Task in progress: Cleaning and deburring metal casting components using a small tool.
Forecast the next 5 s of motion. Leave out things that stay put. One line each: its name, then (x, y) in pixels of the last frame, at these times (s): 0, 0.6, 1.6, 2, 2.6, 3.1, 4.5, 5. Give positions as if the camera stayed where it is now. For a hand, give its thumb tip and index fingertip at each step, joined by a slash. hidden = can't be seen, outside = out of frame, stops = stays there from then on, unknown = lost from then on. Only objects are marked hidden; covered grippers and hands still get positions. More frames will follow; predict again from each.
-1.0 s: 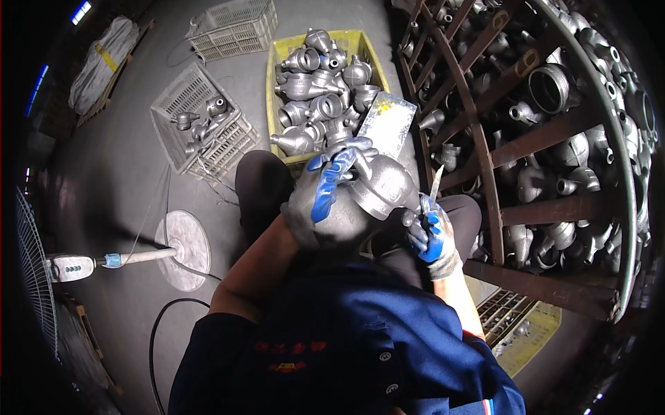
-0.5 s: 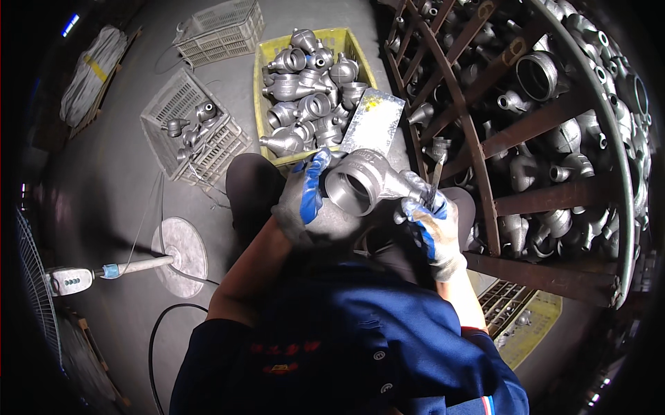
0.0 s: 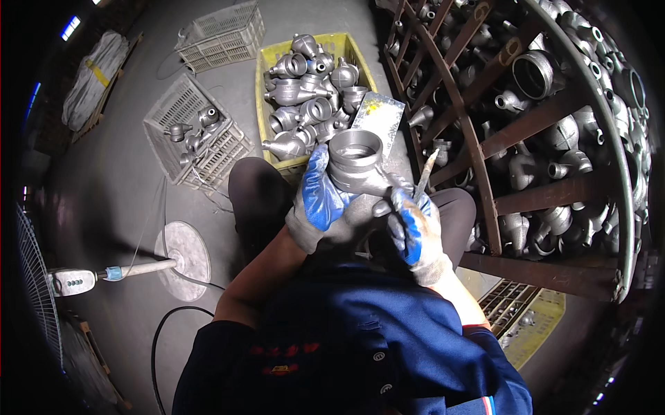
silver metal casting: (357, 174) (340, 174) (345, 176) (350, 182) (349, 180) (347, 181) (366, 186) (361, 186)
small metal scraper tool: (424, 178) (368, 193) (374, 198) (379, 204) (376, 194) (375, 201) (405, 181) (412, 179)
left hand: (329, 154)/(356, 143) (313, 153)/(339, 144) (315, 153)/(333, 140) (321, 160)/(336, 147) (309, 152)/(345, 146) (317, 152)/(345, 146) (328, 150)/(361, 144) (328, 150)/(371, 150)
right hand: (399, 193)/(389, 193) (391, 228)/(386, 204) (398, 224)/(393, 207) (415, 223)/(398, 214) (399, 228)/(391, 209) (399, 228)/(392, 213) (378, 211)/(394, 166) (380, 207)/(384, 177)

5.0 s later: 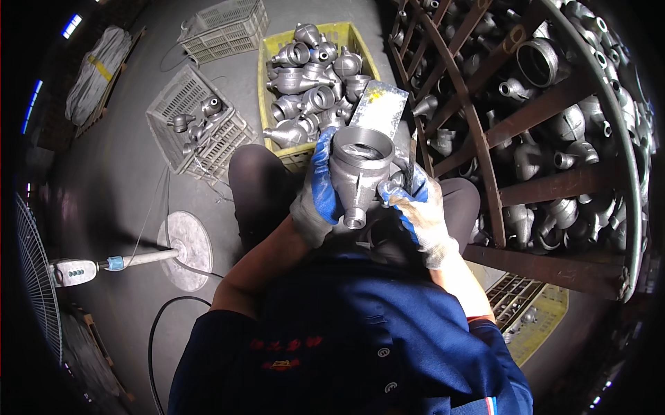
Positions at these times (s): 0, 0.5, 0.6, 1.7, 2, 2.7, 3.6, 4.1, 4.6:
silver metal casting: (359, 171) (354, 158) (357, 158) (594, 270) hidden hidden hidden hidden hidden
small metal scraper tool: (412, 164) (410, 163) (402, 174) hidden hidden hidden (404, 123) (401, 111) (398, 115)
left hand: (326, 135)/(370, 135) (320, 127)/(352, 122) (322, 127)/(349, 120) (405, 149)/(427, 154) (376, 131)/(391, 140) (310, 117)/(322, 116) (341, 121)/(338, 109) (341, 131)/(339, 120) (338, 135)/(337, 133)
right hand: (378, 192)/(383, 162) (384, 190)/(383, 169) (384, 191)/(384, 168) (614, 300)/(621, 268) unknown

